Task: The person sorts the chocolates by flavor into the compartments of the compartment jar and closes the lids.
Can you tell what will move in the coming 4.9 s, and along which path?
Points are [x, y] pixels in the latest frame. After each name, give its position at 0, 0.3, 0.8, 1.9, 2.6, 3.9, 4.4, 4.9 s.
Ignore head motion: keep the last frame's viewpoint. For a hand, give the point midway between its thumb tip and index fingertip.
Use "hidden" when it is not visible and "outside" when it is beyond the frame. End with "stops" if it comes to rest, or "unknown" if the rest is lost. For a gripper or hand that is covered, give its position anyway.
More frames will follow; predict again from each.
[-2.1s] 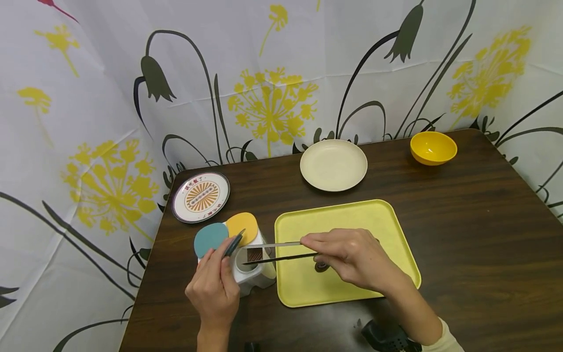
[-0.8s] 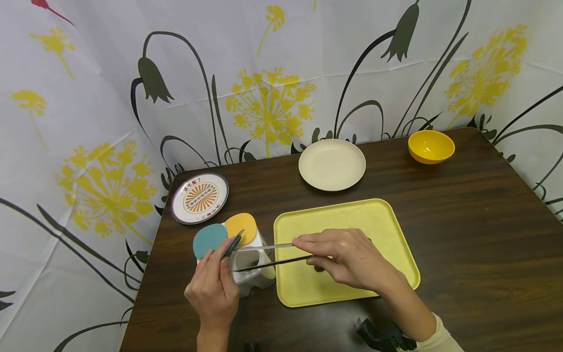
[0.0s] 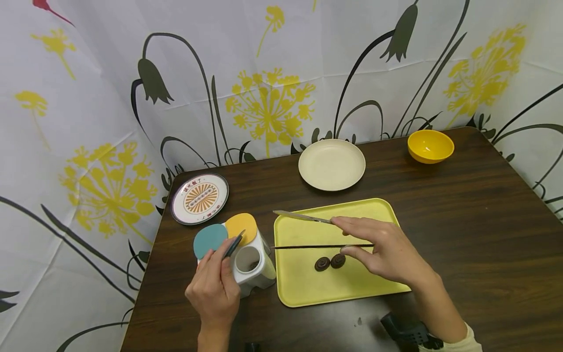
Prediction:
metal tongs: [339, 235] [362, 223] [405, 215] [437, 223] [438, 225] [441, 231] stops
left hand: [220, 246] [220, 247] [220, 247] [221, 247] [222, 247] [222, 248] [226, 251] [235, 254]
right hand: [326, 237] [350, 225] [392, 215] [423, 219] [425, 220] [354, 209] [271, 248] [247, 259]

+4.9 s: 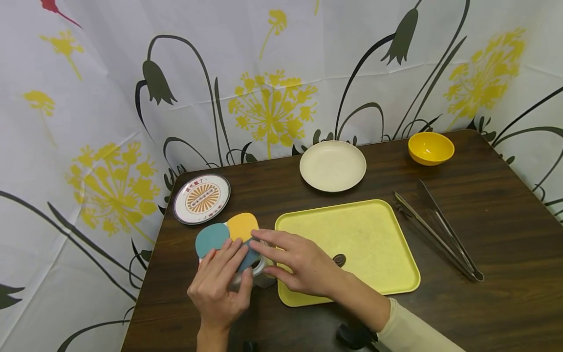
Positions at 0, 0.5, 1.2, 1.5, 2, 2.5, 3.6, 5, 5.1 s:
left hand: [236, 253] [236, 256] [228, 258] [228, 258] [228, 258] [227, 259] [228, 277] [241, 270] [242, 269]

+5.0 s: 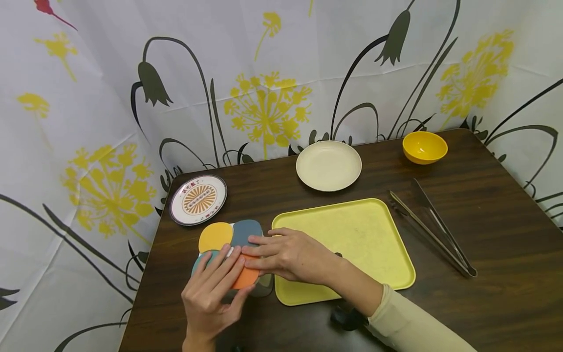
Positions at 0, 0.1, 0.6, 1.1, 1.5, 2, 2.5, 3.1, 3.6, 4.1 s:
left hand: [237, 269] [238, 268] [238, 268] [235, 265] [227, 261] [223, 256] unknown
right hand: [242, 266] [243, 265] [243, 265] [241, 263] [242, 259] [256, 257] [342, 215] [415, 215] [416, 217] [419, 212]

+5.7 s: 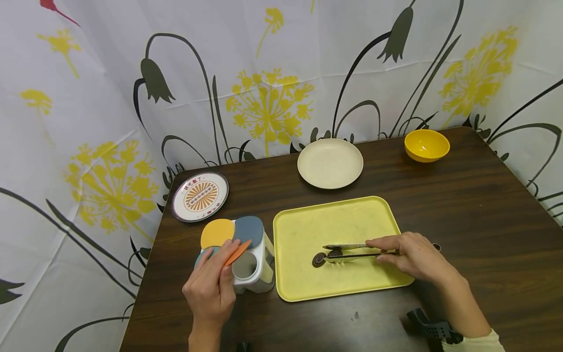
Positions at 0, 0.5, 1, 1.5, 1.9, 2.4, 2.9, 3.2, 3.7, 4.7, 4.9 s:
metal tongs: [376, 250] [378, 247] [380, 241] [368, 237] [342, 238] [309, 243] [294, 246] [294, 245] [294, 247] [346, 241] [351, 246]
round dark chocolate: [335, 254] [336, 251] [334, 243] [319, 241] [293, 248] [259, 259] [247, 265] [247, 264] hidden hidden hidden
right hand: [359, 251] [361, 248] [363, 242] [351, 239] [329, 240] [297, 245] [281, 247] [280, 247] [280, 247] [328, 243] [333, 248]

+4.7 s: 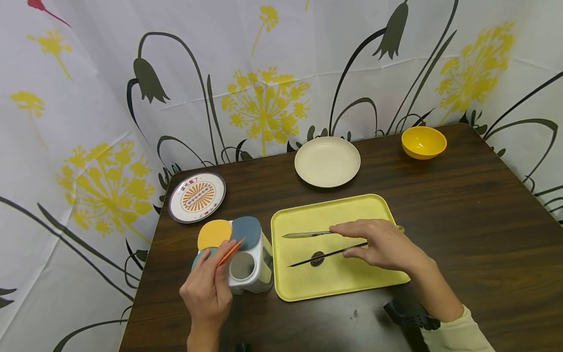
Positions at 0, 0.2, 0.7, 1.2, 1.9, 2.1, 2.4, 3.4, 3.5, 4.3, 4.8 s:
metal tongs: [343, 241] [348, 245] [352, 251] [352, 250] [354, 245] [353, 242] [342, 237] [286, 248] [287, 248] [298, 252] [346, 231]
round dark chocolate: [318, 258] [318, 258] [318, 258] [317, 258] [318, 252] [314, 250] [300, 246] [242, 264] [243, 264] hidden hidden
right hand: [325, 242] [331, 247] [334, 251] [334, 250] [337, 245] [336, 244] [327, 240] [275, 248] [275, 249] [287, 252] [331, 232]

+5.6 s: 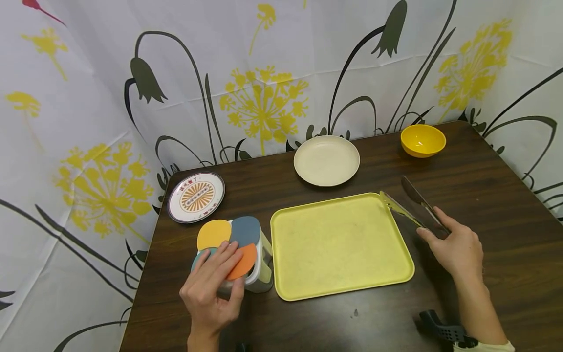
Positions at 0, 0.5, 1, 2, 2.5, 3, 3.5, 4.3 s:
metal tongs: [428, 219] [438, 224] [439, 225] [442, 231] stops
right hand: [413, 216] [425, 219] [425, 219] [293, 241] [245, 279] [235, 277] stops

